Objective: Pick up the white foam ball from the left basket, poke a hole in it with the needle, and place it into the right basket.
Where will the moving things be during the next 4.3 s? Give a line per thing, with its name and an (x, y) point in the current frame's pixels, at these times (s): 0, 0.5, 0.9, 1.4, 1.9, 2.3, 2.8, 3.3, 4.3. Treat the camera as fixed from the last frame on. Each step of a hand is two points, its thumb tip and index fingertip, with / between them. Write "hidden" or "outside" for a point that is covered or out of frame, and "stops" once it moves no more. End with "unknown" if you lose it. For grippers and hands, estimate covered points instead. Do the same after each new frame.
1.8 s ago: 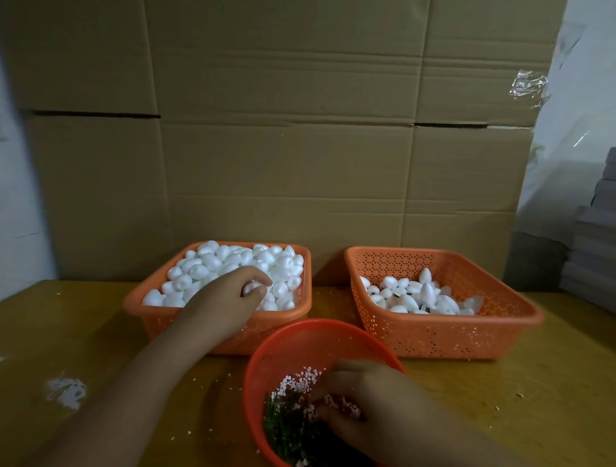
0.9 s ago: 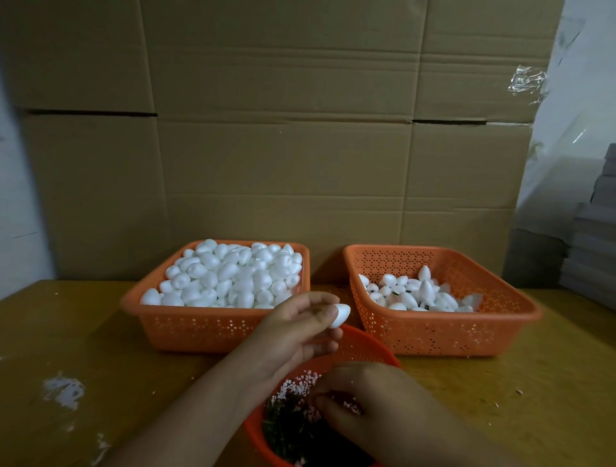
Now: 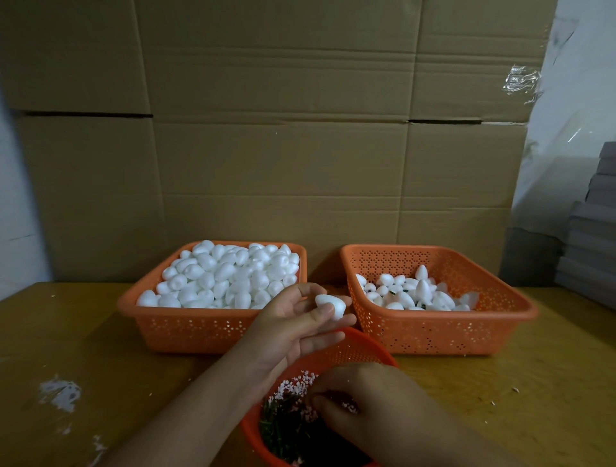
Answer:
white foam ball: (331, 306) (315, 308) (320, 305) (327, 303) (328, 308) (324, 301) (338, 301) (319, 297) (322, 297)
left hand: (332, 308)/(332, 294) (322, 273)/(321, 308) (336, 307)/(335, 305) (339, 310)/(347, 287) (327, 302)/(352, 292) (331, 318)/(335, 289) (335, 312)/(341, 290) (313, 277)/(336, 308) (323, 311)/(330, 288)

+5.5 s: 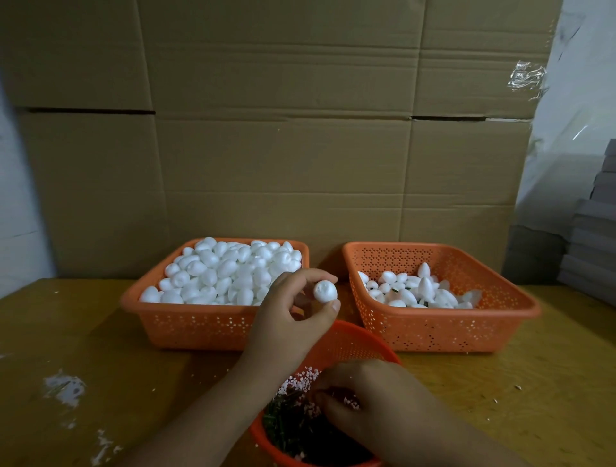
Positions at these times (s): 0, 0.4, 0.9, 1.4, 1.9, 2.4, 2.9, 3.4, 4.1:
white foam ball: (325, 292) (340, 302) (347, 307) (334, 298) (333, 298) (337, 306) (346, 321) (341, 314) (345, 305)
left hand: (338, 303)/(341, 281) (341, 310)/(357, 280) (354, 322)/(352, 297) (342, 314)/(340, 288) (342, 312)/(343, 286) (343, 318)/(349, 292) (347, 328)/(356, 308) (351, 329)/(350, 305) (342, 312)/(353, 291)
right hand: (314, 394)/(298, 382) (319, 399)/(292, 376) (313, 419)/(292, 405) (315, 372)/(312, 372) (371, 302)/(363, 308) (370, 311)/(367, 310) (358, 324)/(358, 315) (359, 321)/(360, 316) (359, 314)/(355, 325)

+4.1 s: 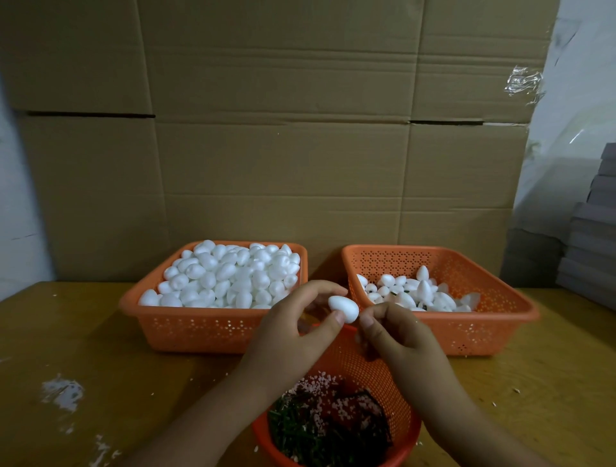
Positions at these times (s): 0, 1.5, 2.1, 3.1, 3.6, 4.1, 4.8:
white foam ball: (344, 309) (342, 315) (340, 320) (337, 316) (343, 315) (341, 314) (347, 324)
left hand: (342, 316)/(352, 295) (348, 331)/(353, 307) (349, 328)/(357, 311) (344, 327)/(344, 296) (352, 329)/(345, 306) (353, 325)/(345, 306) (354, 329)/(351, 315)
right hand: (358, 318)/(354, 329) (361, 319)/(356, 339) (361, 323)/(359, 332) (362, 325)/(343, 319) (353, 339)/(341, 330) (358, 335)/(338, 302) (351, 343)/(333, 300)

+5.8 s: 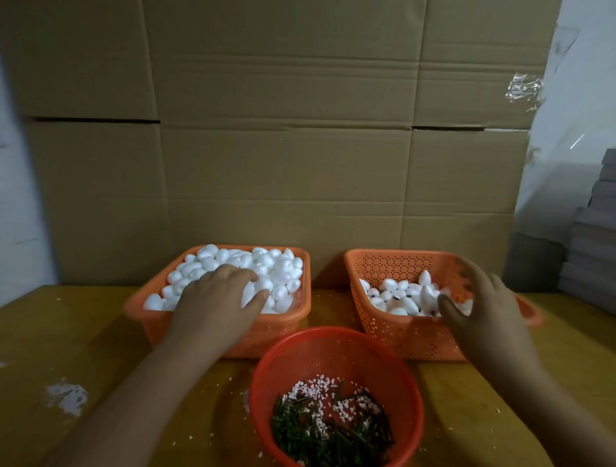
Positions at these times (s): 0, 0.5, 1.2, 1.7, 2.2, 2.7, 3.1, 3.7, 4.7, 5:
white foam ball: hidden hidden hidden (245, 294) (359, 341) (332, 340) (330, 340) (329, 335) (331, 338) (338, 328)
left hand: (264, 286)/(258, 280) (264, 293)/(257, 311) (259, 301)/(247, 316) (254, 291)/(266, 294) (381, 352)/(373, 334) (344, 348)/(353, 331) (341, 351)/(346, 332) (342, 337)/(351, 336) (359, 338)/(362, 344) (356, 334)/(365, 314)
right hand: (433, 300)/(450, 259) (317, 442)/(295, 394) (320, 438)/(299, 407) (323, 431)/(300, 407) (323, 428)/(304, 407) (332, 404)/(315, 409) (312, 442)/(303, 405) (334, 379)/(321, 376) (357, 331)/(354, 334) (352, 337)/(351, 342)

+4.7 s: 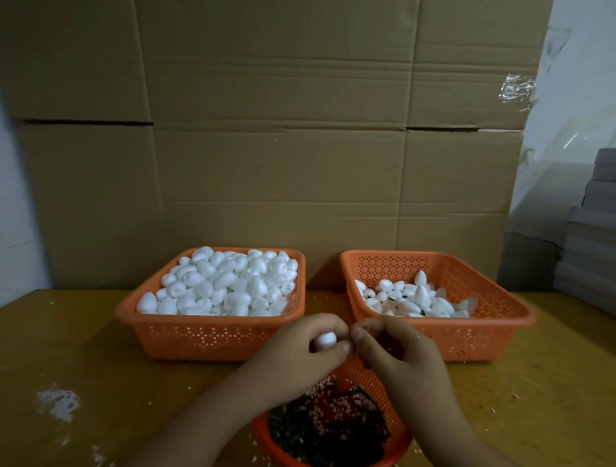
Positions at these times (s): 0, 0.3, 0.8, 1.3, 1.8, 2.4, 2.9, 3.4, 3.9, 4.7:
white foam ball: (325, 340) (332, 330) (329, 325) (331, 314) (334, 321) (326, 315) (332, 315) (323, 321) (338, 325) (325, 316)
left hand: (353, 340)/(356, 345) (350, 335)/(359, 315) (348, 325)/(340, 328) (337, 320)/(340, 302) (345, 325)/(330, 317) (330, 325)/(346, 299) (339, 321)/(335, 299) (339, 333)/(325, 309) (345, 336)/(352, 305) (335, 329)/(338, 309)
right hand: (351, 332)/(348, 336) (347, 338)/(346, 343) (335, 363)/(335, 366) stops

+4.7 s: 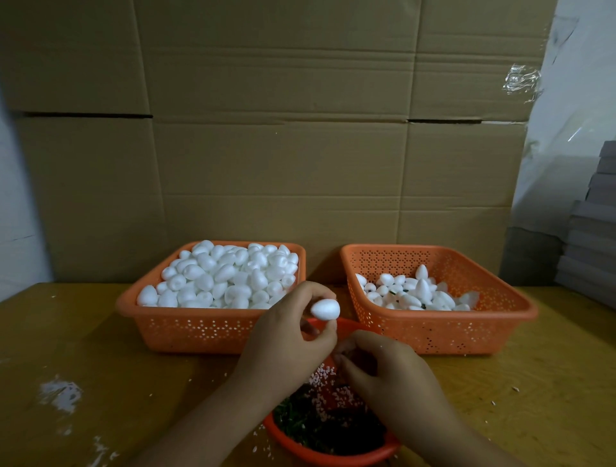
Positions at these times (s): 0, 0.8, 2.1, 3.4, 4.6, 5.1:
white foam ball: (325, 309) (333, 309) (326, 306) (340, 312) (341, 323) (345, 322)
left hand: (335, 322)/(338, 302) (334, 318)/(347, 283) (333, 317)/(338, 299) (355, 328)/(350, 302) (355, 334)/(353, 305) (357, 343)/(354, 305)
right hand: (335, 358)/(333, 359) (335, 359)/(335, 358) (334, 358)/(335, 358) (374, 306)/(359, 306) (361, 319)/(359, 329) (367, 311)/(368, 340)

